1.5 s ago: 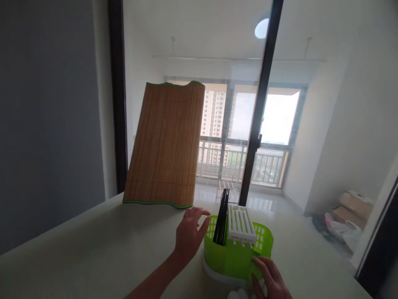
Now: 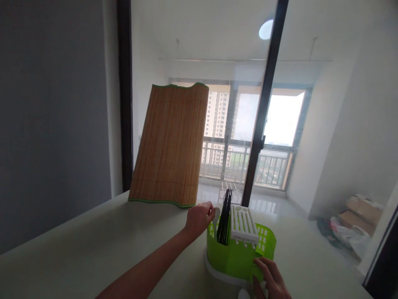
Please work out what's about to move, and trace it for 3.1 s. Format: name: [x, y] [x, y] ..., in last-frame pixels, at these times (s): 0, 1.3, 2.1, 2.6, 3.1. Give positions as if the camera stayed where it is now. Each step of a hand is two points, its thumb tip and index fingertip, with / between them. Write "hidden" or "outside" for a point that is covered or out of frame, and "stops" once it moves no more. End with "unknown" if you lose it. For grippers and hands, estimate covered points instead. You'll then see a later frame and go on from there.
white soup spoon: [243, 294] [220, 287] [217, 216] [215, 222] [215, 222]
left hand: [214, 209]/[211, 213] [215, 274]/[214, 280] [217, 208]/[217, 209] [234, 279]/[236, 274] outside

